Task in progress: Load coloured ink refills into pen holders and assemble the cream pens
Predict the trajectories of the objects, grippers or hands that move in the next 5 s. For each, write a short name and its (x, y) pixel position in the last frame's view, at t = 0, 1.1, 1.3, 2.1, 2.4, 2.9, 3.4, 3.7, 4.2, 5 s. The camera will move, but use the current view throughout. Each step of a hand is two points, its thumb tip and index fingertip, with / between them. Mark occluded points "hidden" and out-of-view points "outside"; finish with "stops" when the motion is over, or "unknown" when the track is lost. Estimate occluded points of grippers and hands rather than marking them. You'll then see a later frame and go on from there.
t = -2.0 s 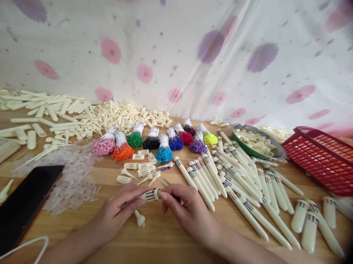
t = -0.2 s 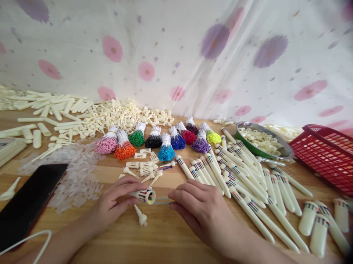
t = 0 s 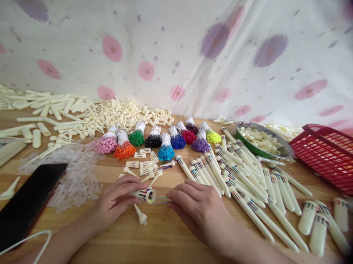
cream pen with coloured refills: (142, 194) (145, 199) (145, 199) (144, 202) (144, 202) (145, 203) (145, 203) (143, 201) (141, 187) (139, 190)
teal metal tweezers: (163, 200) (164, 201) (164, 201) (163, 206) (164, 205) (164, 206) (162, 209) (165, 200) (180, 197) (180, 197)
left hand: (135, 195)/(145, 187) (140, 201)/(150, 190) (141, 202)/(151, 191) (138, 205)/(149, 195) (138, 203)/(149, 194) (139, 203)/(150, 194) (141, 205)/(150, 196) (141, 205)/(146, 196) (142, 191)/(144, 183) (141, 193)/(142, 186)
right hand: (171, 202)/(169, 203) (175, 201)/(172, 210) (174, 205)/(170, 206) (175, 212)/(169, 206) (176, 211)/(170, 204) (176, 213)/(169, 206) (174, 219)/(167, 209) (179, 203)/(171, 195) (174, 203)/(168, 191) (167, 204)/(160, 191)

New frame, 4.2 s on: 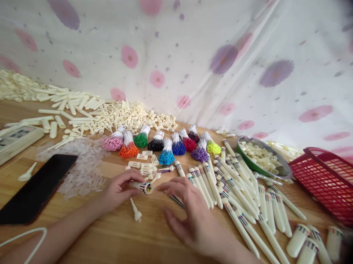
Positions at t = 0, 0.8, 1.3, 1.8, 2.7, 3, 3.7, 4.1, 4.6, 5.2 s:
cream pen with coloured refills: (140, 186) (139, 189) (129, 181) (122, 167) (130, 183) (133, 184) (136, 187) (139, 185) (139, 195) (143, 185)
cream pen cap with stem: (156, 178) (156, 178) (148, 175) (141, 172) (160, 179) (155, 186) (151, 186) (153, 182) (160, 178) (159, 175)
left hand: (141, 190)/(143, 183) (140, 191)/(141, 186) (130, 183)/(131, 180) (119, 168)/(124, 165) (127, 185)/(134, 178) (129, 185)/(136, 179) (135, 193)/(143, 183) (137, 188)/(143, 182) (145, 182)/(152, 207) (141, 187)/(137, 193)
right hand: (168, 204)/(165, 193) (162, 204)/(158, 191) (146, 197)/(132, 187) (140, 178)/(135, 160) (163, 183)/(162, 177) (156, 192)/(159, 183) (151, 177)/(157, 191) (151, 168)/(154, 186) (160, 168)/(166, 180) (157, 159)/(161, 178)

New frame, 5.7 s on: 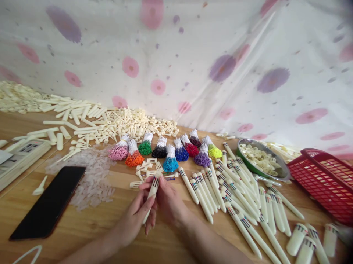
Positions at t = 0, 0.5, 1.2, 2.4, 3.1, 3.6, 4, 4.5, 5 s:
cream pen with coloured refills: (151, 199) (151, 200) (151, 199) (152, 203) (151, 195) (156, 199) (153, 200) (156, 190) (222, 167)
cream pen cap with stem: (158, 175) (158, 175) (158, 174) (159, 183) (158, 176) (164, 182) (162, 180) (162, 178) hidden
left hand: (155, 195)/(155, 190) (154, 196)/(157, 204) (151, 190)/(157, 201) (152, 198)/(155, 214) (150, 198)/(148, 209) (155, 202)/(151, 214) (153, 195)/(155, 212) (156, 197)/(155, 201) (142, 187)/(141, 181)
right hand: (160, 177)/(144, 185) (160, 179)/(146, 180) (161, 171)/(145, 177) (163, 170)/(149, 183) (163, 179)/(147, 176) (169, 170)/(148, 181) (166, 174)/(160, 177) (164, 177)/(158, 171) (215, 165)/(217, 159)

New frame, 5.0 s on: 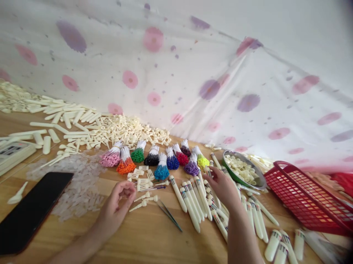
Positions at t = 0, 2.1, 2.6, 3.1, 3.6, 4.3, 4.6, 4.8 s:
small bunch of cream pen barrels: hidden (78, 116) (119, 182) (110, 183) stops
handful of cream pen barrels: hidden hidden hidden hidden (86, 109) (91, 92) (128, 183) (132, 189)
left hand: (133, 194)/(132, 189) (88, 125)/(86, 125) (112, 183)/(120, 173) (103, 135)/(95, 138) (108, 116)/(95, 111) (100, 105)/(88, 94) (115, 188)/(132, 174) (120, 195)/(134, 182)
right hand: (203, 174)/(205, 168) (147, 201)/(144, 198) (141, 218)/(139, 202) (145, 209)/(144, 195) (148, 198)/(146, 192) (127, 232)/(128, 215) unknown

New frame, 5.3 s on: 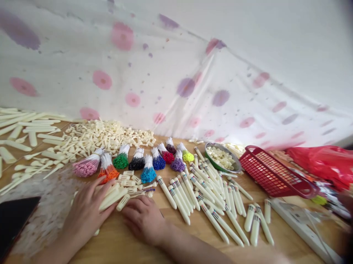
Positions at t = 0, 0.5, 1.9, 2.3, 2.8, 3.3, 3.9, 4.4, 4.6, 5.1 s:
handful of cream pen barrels: (112, 197) (112, 200) (98, 201) stops
cream pen barrel: hidden hidden (105, 199) (98, 205) (97, 225) (98, 221) (105, 216) (113, 210) (116, 211) (118, 213)
slotted cream refill holder: hidden hidden hidden hidden hidden hidden hidden (138, 196) (139, 196) (132, 202)
left hand: (111, 198)/(114, 180) (106, 200)/(109, 185) (106, 195)/(108, 191) (103, 194)/(103, 184) (114, 201)/(110, 223) (102, 194)/(103, 193) (103, 201)/(106, 194) (119, 212)/(123, 200) (120, 214)/(126, 200) (122, 216)/(130, 199)
right hand: (125, 221)/(120, 212) (187, 179)/(184, 174) (138, 201)/(140, 193) (143, 220)/(140, 214) (143, 198)/(138, 197) (133, 224)/(128, 226) (133, 206)/(125, 203) (137, 200)/(133, 196) (141, 199)/(141, 184) (134, 205)/(132, 196)

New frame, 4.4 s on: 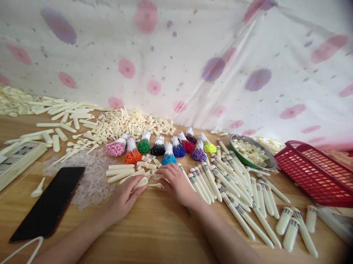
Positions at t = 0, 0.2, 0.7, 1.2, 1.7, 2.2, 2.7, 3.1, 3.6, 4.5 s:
cream pen barrel: (139, 184) (141, 185) (143, 188) (144, 190) (144, 192) (145, 194) (143, 192) (143, 204) (144, 205) (146, 207)
slotted cream refill holder: (160, 176) (162, 175) (155, 179) (156, 181) (155, 187) (155, 185) (154, 188) (152, 195) (156, 187) (154, 200)
left hand: (144, 187)/(147, 178) (145, 189)/(149, 178) (146, 191)/(152, 178) (146, 192)/(154, 182) (146, 195)/(149, 196) (150, 195)/(152, 202) (148, 192)/(151, 188) (147, 193)/(149, 213) unknown
right hand: (159, 180)/(156, 175) (164, 178)/(163, 165) (157, 182)/(155, 175) (156, 182)/(158, 181) (155, 180)/(167, 189) (154, 185)/(159, 187) (152, 182)/(158, 189) (153, 192)/(152, 196) (151, 188)/(151, 184) (153, 189)/(159, 200)

